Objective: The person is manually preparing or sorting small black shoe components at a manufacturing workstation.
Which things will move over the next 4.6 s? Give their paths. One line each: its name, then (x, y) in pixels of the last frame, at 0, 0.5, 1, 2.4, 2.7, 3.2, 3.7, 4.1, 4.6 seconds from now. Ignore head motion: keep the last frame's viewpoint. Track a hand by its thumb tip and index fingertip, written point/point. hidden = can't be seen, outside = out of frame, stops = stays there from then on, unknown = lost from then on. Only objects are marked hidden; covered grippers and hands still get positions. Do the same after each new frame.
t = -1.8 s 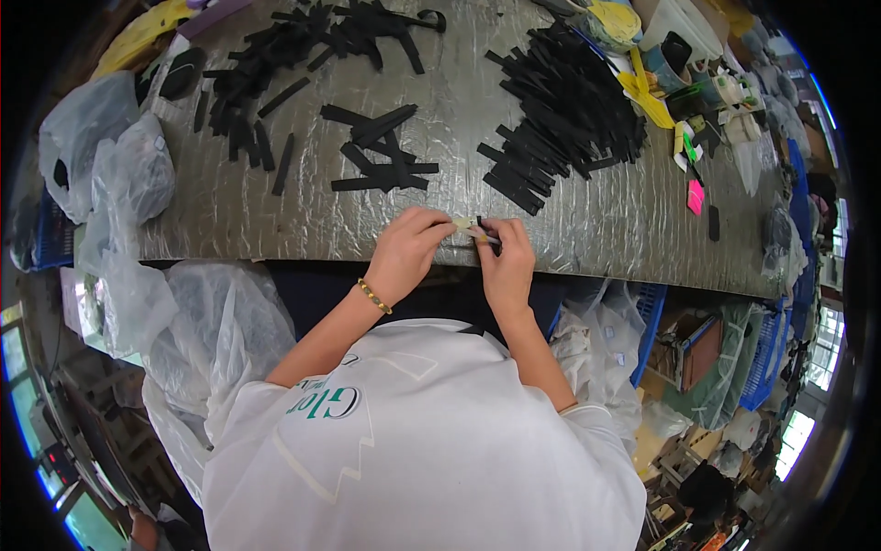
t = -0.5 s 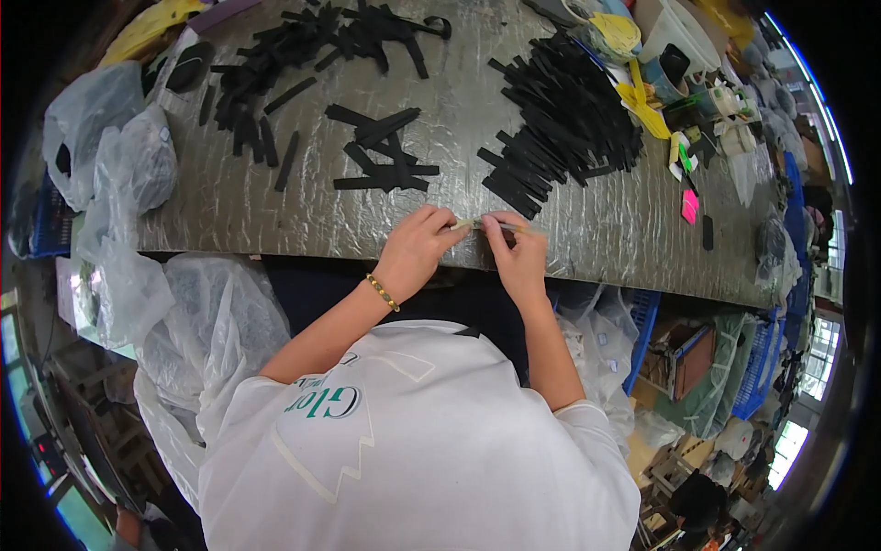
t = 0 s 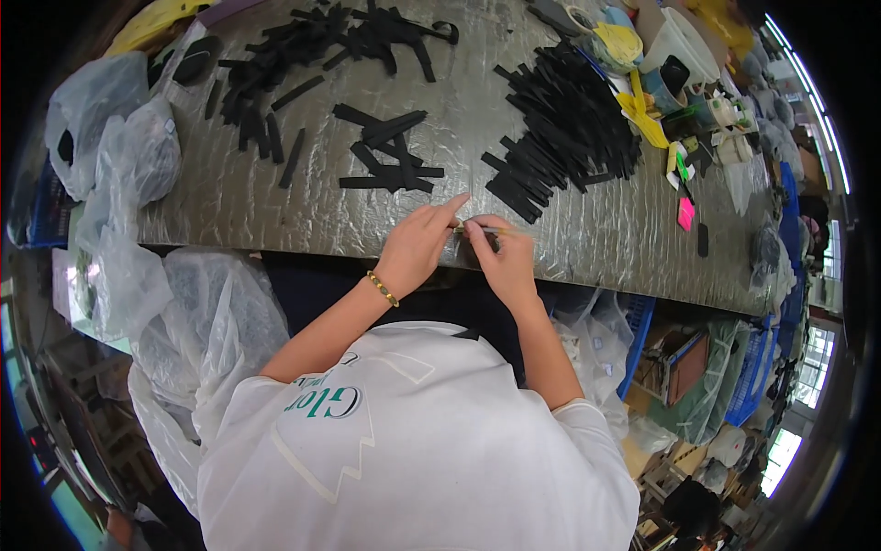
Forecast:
yellowish template strip: (456, 226) (462, 224) (443, 210) (453, 232) (457, 232) (462, 232) (460, 231) (459, 231) (451, 232)
silver marking pen: (496, 230) (480, 222) (474, 222) (476, 264) (486, 253) (510, 232) (510, 236) (508, 236) (490, 236)
black fabric strip: hidden hidden (440, 229) (523, 187) stops
black fabric strip: (403, 163) (403, 163) (403, 163) (460, 238) (473, 232) hidden hidden hidden hidden
left hand: (447, 233)/(466, 199) (447, 234)/(464, 202) (419, 223)/(419, 212) (434, 245)/(439, 236) (433, 249)/(446, 238) (436, 250)/(462, 237) (440, 252)/(466, 237) (440, 252)/(466, 236) (439, 240)/(465, 197)
right hand: (471, 227)/(468, 227) (485, 232)/(481, 217) (471, 226)/(471, 210) (474, 251)/(477, 236) (474, 243)/(482, 237) (506, 231)/(501, 229) (486, 232)/(486, 233) (486, 231)/(487, 232) (463, 235)/(464, 234)

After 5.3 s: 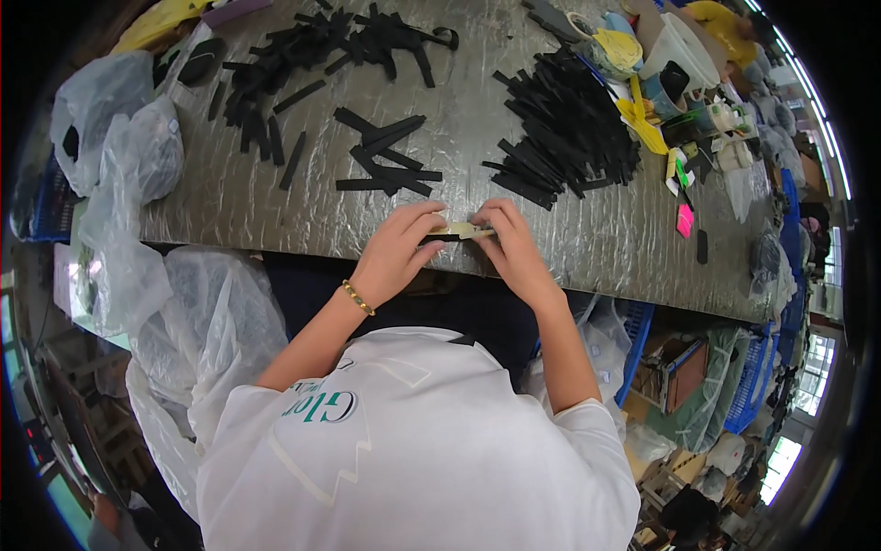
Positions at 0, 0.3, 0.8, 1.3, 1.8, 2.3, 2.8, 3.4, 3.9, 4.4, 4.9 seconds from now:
yellowish template strip: (454, 229) (414, 216) (375, 192) (443, 236) (453, 242) (458, 243) (453, 242) (458, 245) (458, 239) (458, 233) (445, 226)
silver marking pen: (480, 233) (467, 259) (424, 208) (465, 274) (476, 260) (523, 243) (507, 242) (503, 250) (488, 245) (475, 241) (464, 237)
black fabric strip: (445, 238) (439, 237) (475, 214) (509, 193) stops
black fabric strip: (406, 182) (406, 182) (411, 184) (446, 243) (470, 241) hidden hidden hidden hidden hidden (439, 242)
left hand: (436, 240)/(444, 217) (396, 232)/(396, 220) (365, 212)/(362, 201) (424, 247)/(428, 239) (432, 258)/(448, 247) (432, 259)/(456, 245) (434, 258)/(458, 243) (431, 260)/(459, 237) (432, 250)/(454, 219) (441, 245)/(455, 223) (426, 241)/(425, 231)
right hand: (473, 243)/(475, 223) (465, 254)/(468, 235) (433, 200)/(436, 186) (466, 257)/(468, 240) (466, 252)/(478, 245) (523, 233)/(510, 231) (485, 236)/(482, 239) (482, 244)/(479, 248) (454, 245)/(455, 241) (476, 248)/(470, 229) (461, 240)/(462, 218)

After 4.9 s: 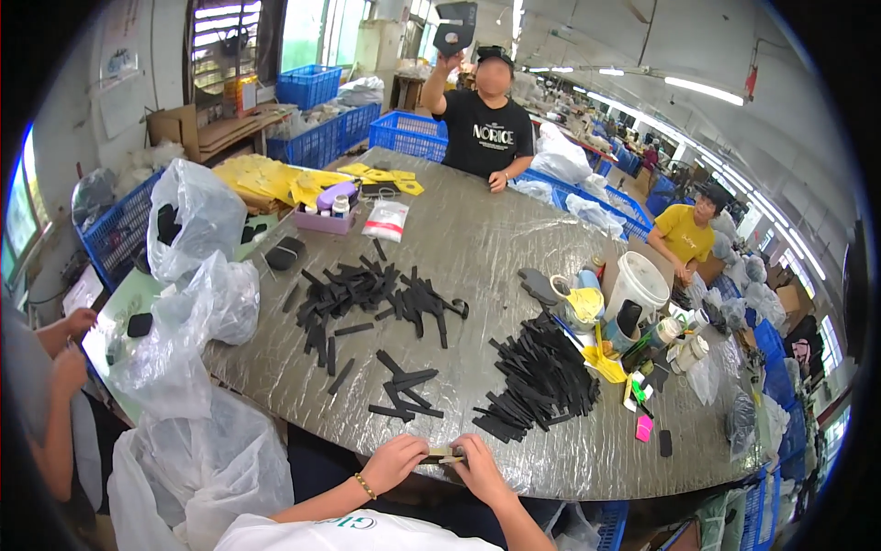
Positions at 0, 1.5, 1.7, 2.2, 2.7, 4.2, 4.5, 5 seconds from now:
silver marking pen: (453, 460) (459, 472) (462, 471) (467, 472) (499, 459) (471, 461) (475, 461) (465, 462)
black fabric strip: (434, 460) (499, 430) stops
black fabric strip: (423, 409) (451, 456) (453, 456) (462, 457) hidden hidden hidden (448, 458)
left hand: (423, 459)/(424, 452) (428, 460)/(431, 454) (430, 461)/(436, 455) (431, 466)/(444, 459) (430, 467)/(449, 460) (437, 461)/(455, 440) (439, 461)/(455, 443) (438, 460)/(444, 449)
right hand: (450, 462)/(453, 446) (455, 466)/(460, 456) (453, 465)/(463, 456) (458, 466)/(466, 463) (502, 449)/(487, 458) (453, 456)/(453, 457) (465, 455)/(465, 447) (464, 462)/(467, 450)

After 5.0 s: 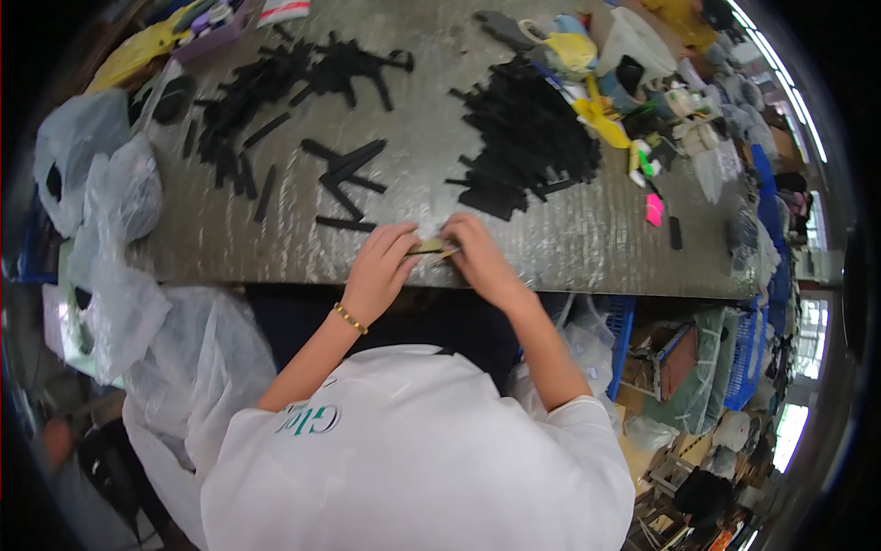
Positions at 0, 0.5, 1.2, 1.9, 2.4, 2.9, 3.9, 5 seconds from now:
yellowish template strip: (428, 245) (327, 210) (412, 243) (424, 250) stops
silver marking pen: (447, 253) (465, 246) (468, 265) (452, 265) (454, 259) (487, 241) (477, 246) (468, 252)
black fabric strip: (425, 252) (452, 211) (462, 205) stops
black fabric strip: (346, 225) (346, 225) (414, 251) (438, 247) (446, 246) hidden hidden hidden
left hand: (413, 259)/(417, 243) (312, 226)/(311, 217) (392, 260)/(393, 249) (406, 264)/(415, 253) (412, 264)/(426, 252) (415, 265)/(432, 253) (418, 266)/(431, 257) (408, 259)/(434, 229)
right hand: (447, 253)/(446, 237) (452, 245)/(453, 223) (456, 256)/(458, 237) (439, 261)/(449, 252) (449, 256)/(455, 251) (513, 222)/(476, 236) (488, 227)/(462, 243) (443, 250)/(441, 252)

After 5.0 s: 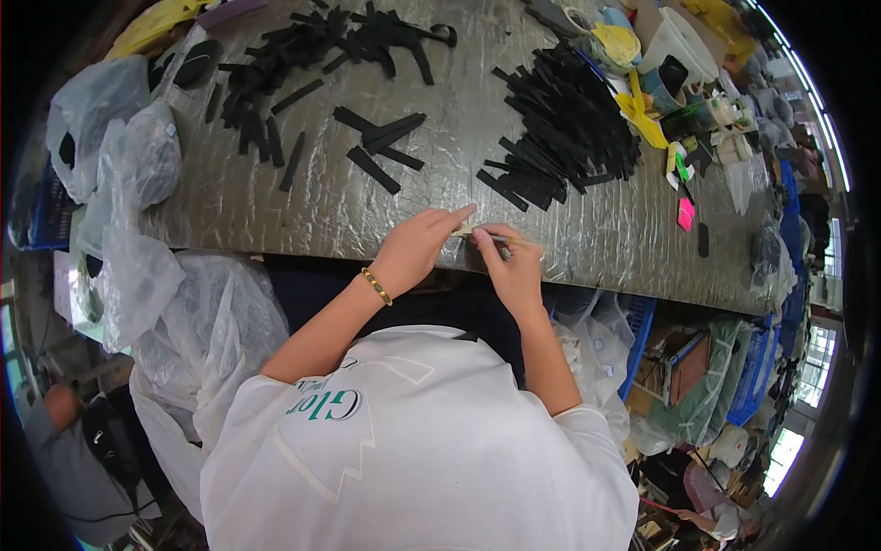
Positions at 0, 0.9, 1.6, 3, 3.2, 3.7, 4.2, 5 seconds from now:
yellowish template strip: (463, 230) (458, 225) (337, 189) (456, 241) (458, 241) (463, 241) (462, 243) (455, 240)
silver marking pen: (504, 238) (481, 230) (440, 206) (481, 252) (481, 248) (486, 249) (511, 246) (494, 246)
black fabric strip: (374, 169) (374, 169) (374, 169) (476, 243) (474, 240) hidden hidden hidden
black fabric strip: (372, 172) (372, 172) (372, 172) (454, 218) stops
left hand: (441, 240)/(471, 211) (443, 232)/(455, 209) (332, 206)/(325, 195) (437, 250)/(442, 239) (437, 256)/(449, 245) (440, 259)/(459, 246) (444, 260)/(465, 247) (437, 251)/(468, 215)
right hand: (479, 235)/(476, 236) (483, 236)/(482, 220) (439, 205)/(451, 190) (472, 257)/(476, 237) (475, 254)/(483, 241) (484, 251)/(489, 245) (487, 240)/(484, 243) (470, 245)/(469, 242)

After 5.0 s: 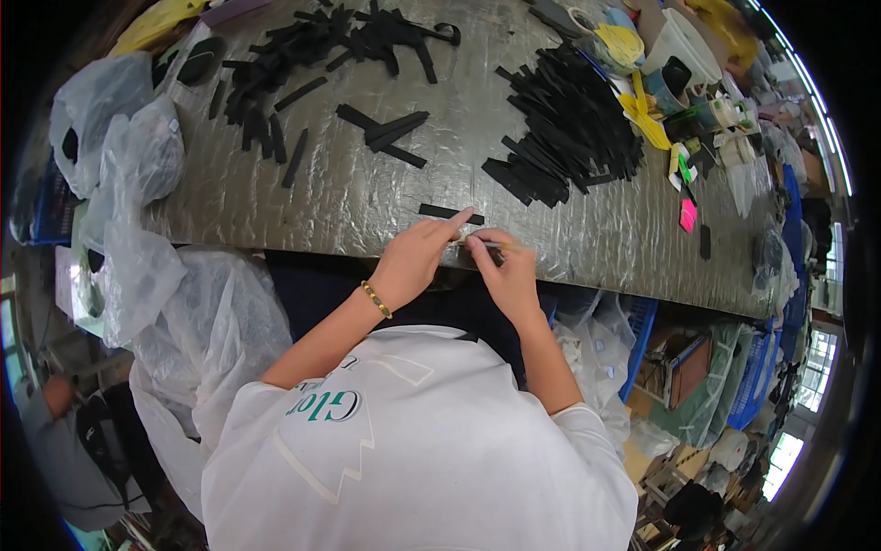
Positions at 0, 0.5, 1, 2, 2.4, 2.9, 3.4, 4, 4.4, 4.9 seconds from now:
yellowish template strip: (457, 238) (463, 235) (460, 226) (459, 223) (463, 225) (464, 224) (465, 224) (464, 223) (464, 223) (411, 190)
silver marking pen: (496, 245) (483, 246) (480, 248) (483, 242) (488, 238) (511, 226) (509, 226) (485, 225) (483, 228) (468, 251)
black fabric strip: hidden hidden (458, 239) (532, 202) stops
black fabric strip: (452, 215) (452, 215) (452, 215) (475, 221) (478, 224) hidden hidden hidden hidden (443, 226)
left hand: (439, 249)/(470, 213) (441, 248)/(467, 212) (440, 237)/(445, 223) (438, 238)/(452, 227) (446, 238)/(461, 228) (446, 241)/(469, 229) (446, 240)/(469, 229) (443, 230)/(466, 197) (443, 234)/(463, 204) (398, 210)/(396, 201)
right hand: (472, 244)/(471, 241) (478, 247)/(476, 235) (479, 240)/(481, 219) (470, 235)/(485, 228) (485, 229)/(491, 227) (489, 224)/(486, 225) (487, 222)/(486, 225) (464, 226)/(461, 224) (486, 233)/(482, 218) (468, 239)/(469, 222)

